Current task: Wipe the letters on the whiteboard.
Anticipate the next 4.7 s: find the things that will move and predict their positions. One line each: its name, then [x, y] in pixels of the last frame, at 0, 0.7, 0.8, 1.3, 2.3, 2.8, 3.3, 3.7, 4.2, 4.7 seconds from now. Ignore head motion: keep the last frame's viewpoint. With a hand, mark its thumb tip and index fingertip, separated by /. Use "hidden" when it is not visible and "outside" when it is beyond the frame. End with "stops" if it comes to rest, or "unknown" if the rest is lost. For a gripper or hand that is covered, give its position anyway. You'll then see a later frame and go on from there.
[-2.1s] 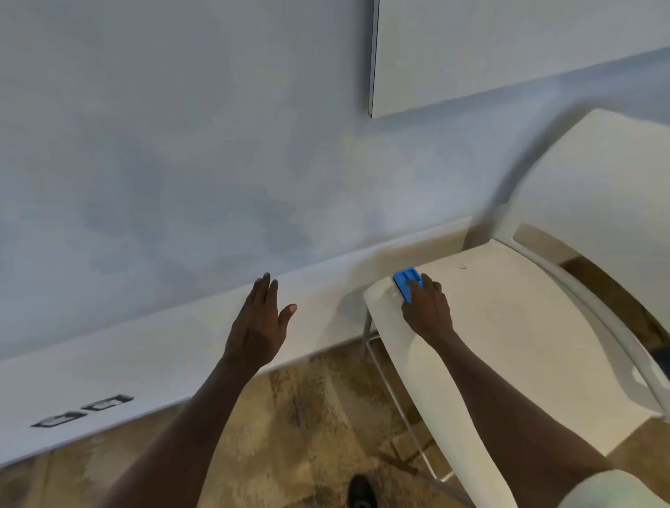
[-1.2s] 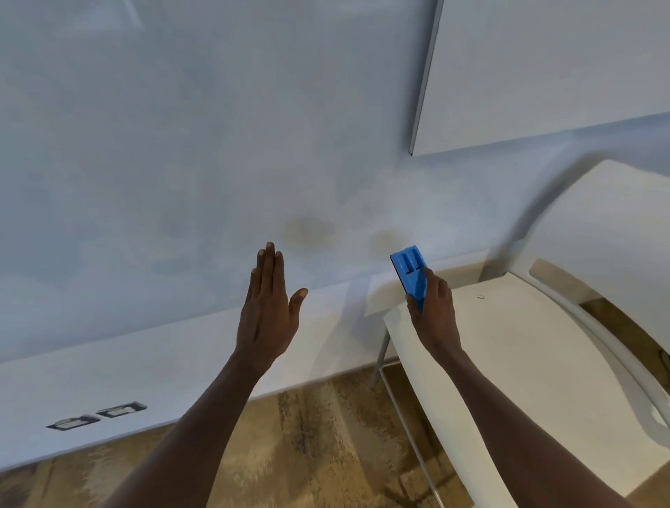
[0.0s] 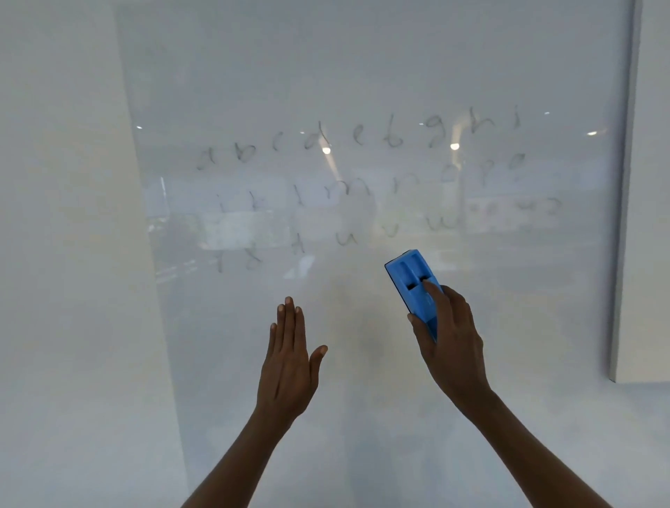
blue whiteboard eraser: [420, 291] [335, 235] [330, 234] [300, 219] [259, 198] [278, 205] [287, 157] [253, 143] [195, 187] [255, 183]
left hand: [319, 340]/[292, 305] [225, 281]/[202, 255] [216, 276]/[194, 252] [192, 241]/[174, 216] stops
right hand: [411, 313]/[427, 282] [335, 253]/[344, 226] [329, 252]/[339, 225] [299, 238]/[303, 209] [258, 215]/[259, 190] [282, 223]/[279, 194] [282, 173]/[291, 147] [250, 160]/[256, 133] [204, 207]/[196, 182] [261, 202]/[254, 173]

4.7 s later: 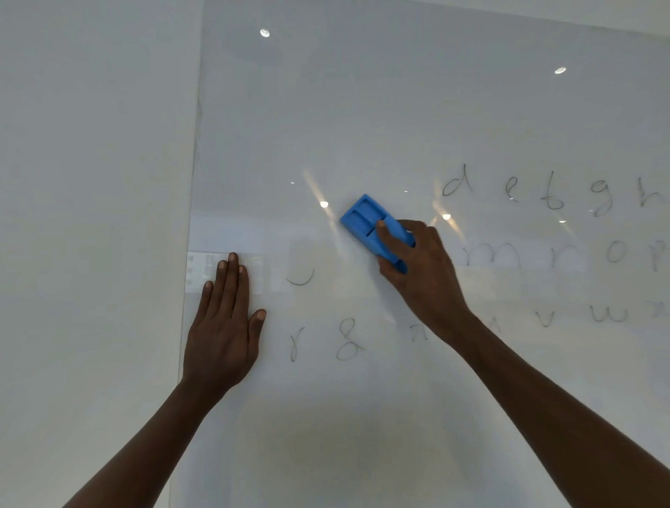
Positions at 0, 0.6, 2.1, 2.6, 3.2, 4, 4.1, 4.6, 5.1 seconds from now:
blue whiteboard eraser: [380, 233] [336, 253] [446, 315] [414, 334] [388, 282] [538, 249] [560, 253] [574, 271] [488, 325]
left hand: [257, 307]/[238, 266] [255, 310]/[236, 269] [252, 320]/[234, 279] [257, 322]/[234, 279] [325, 310]/[291, 266] [385, 286]/[352, 242] [386, 286]/[352, 242] [386, 288]/[353, 242] [406, 305]/[366, 262]
right hand: [382, 261]/[385, 218] [340, 279]/[340, 242] [447, 344]/[455, 305] [396, 356]/[420, 323] [393, 305]/[396, 273] [528, 275]/[547, 239] [553, 278]/[575, 244] [559, 286]/[584, 260] [495, 354]/[493, 321]

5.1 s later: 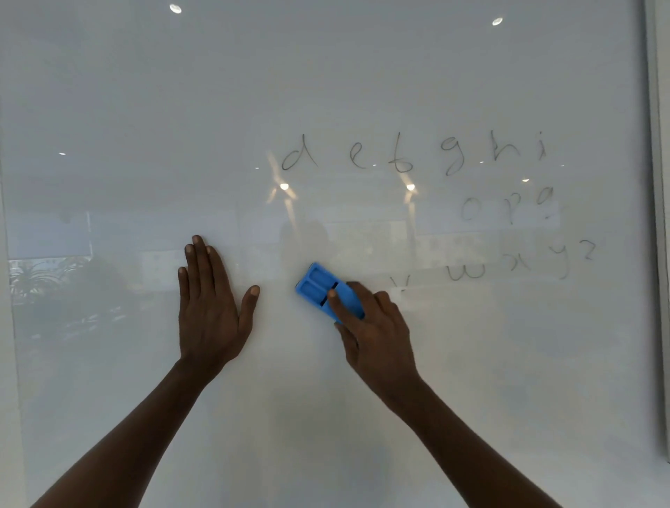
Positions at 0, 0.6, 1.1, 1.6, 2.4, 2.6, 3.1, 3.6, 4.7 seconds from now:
blue whiteboard eraser: [334, 296] [380, 297] [493, 261] [506, 258] [421, 183] [387, 173] [262, 181] [308, 150] [429, 184]
left hand: [253, 285]/[207, 247] [280, 293]/[238, 254] [281, 293]/[238, 254] [282, 294]/[239, 254] [275, 251]/[232, 210] stops
right hand: [343, 324]/[336, 292] [396, 313]/[386, 286] [488, 287]/[499, 252] [489, 266]/[514, 241] [402, 189]/[428, 164] [368, 181]/[391, 153] [261, 210]/[270, 172] [315, 173]/[316, 135] [418, 189]/[438, 164]

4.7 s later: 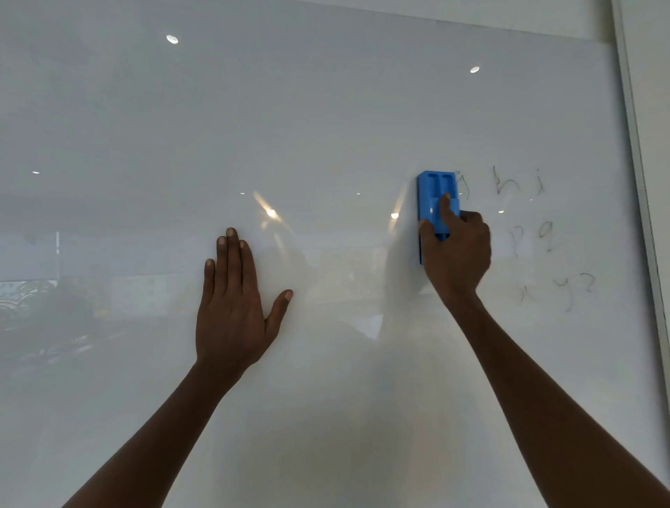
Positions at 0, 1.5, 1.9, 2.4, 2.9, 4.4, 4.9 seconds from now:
blue whiteboard eraser: [439, 215] [473, 187] [557, 183] [522, 176] [401, 203] [577, 268] [499, 301]
left hand: [282, 287]/[238, 242] [367, 284]/[336, 246] [367, 284]/[336, 246] [365, 286]/[335, 247] [365, 286]/[335, 248] [393, 324]/[356, 286] [392, 326]/[357, 289]
right hand: [428, 220]/[447, 195] [478, 208]/[483, 175] [553, 195]/[569, 170] [514, 177]/[531, 157] [405, 236]/[409, 200] [565, 276]/[583, 254] [500, 326]/[504, 293]

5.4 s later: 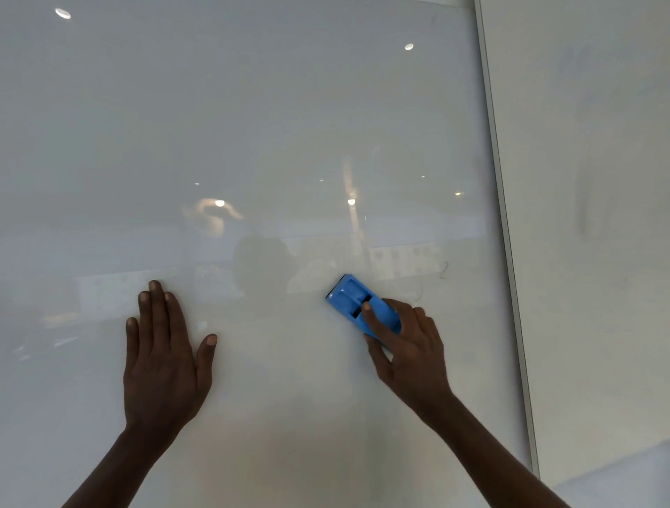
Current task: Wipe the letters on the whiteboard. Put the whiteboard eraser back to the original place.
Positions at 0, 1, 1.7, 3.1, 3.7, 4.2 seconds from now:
blue whiteboard eraser: [365, 309] [454, 296] [279, 265] [423, 371] outside outside
left hand: [206, 334]/[162, 295] [206, 333]/[162, 295] [201, 337]/[165, 298] [229, 452]/[188, 414] outside outside
right hand: [373, 333]/[370, 302] [444, 291]/[469, 285] [271, 292]/[280, 257] [407, 395]/[429, 367] outside outside

